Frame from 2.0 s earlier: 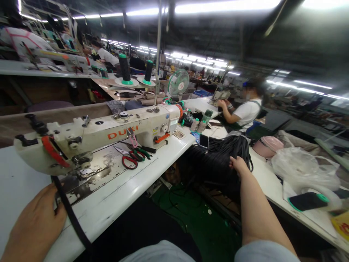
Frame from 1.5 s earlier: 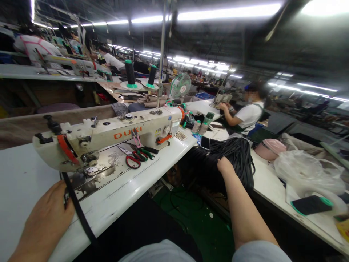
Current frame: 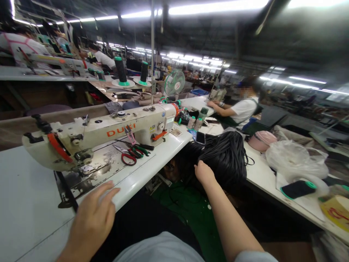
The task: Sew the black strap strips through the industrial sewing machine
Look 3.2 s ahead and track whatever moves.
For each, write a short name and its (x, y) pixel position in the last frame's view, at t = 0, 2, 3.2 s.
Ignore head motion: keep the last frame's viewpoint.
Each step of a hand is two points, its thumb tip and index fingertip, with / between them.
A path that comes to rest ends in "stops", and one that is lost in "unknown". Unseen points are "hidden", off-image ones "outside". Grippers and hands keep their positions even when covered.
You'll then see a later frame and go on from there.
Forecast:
bundle of black strap strips: (204, 158) (218, 140) (203, 164)
left hand: (111, 202)/(119, 187) (213, 142)/(207, 146) (204, 161)/(202, 156)

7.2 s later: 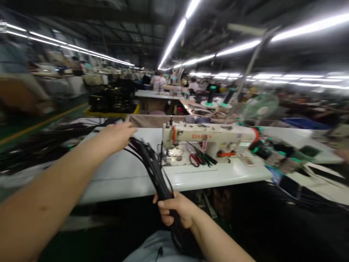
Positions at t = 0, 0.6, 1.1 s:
bundle of black strap strips: (162, 191) (151, 199) (158, 192)
left hand: (133, 137)/(140, 132) (146, 200)/(158, 196) (163, 184)/(164, 183)
right hand: (157, 211)/(154, 205) (148, 216)/(151, 220) (168, 225)/(174, 216)

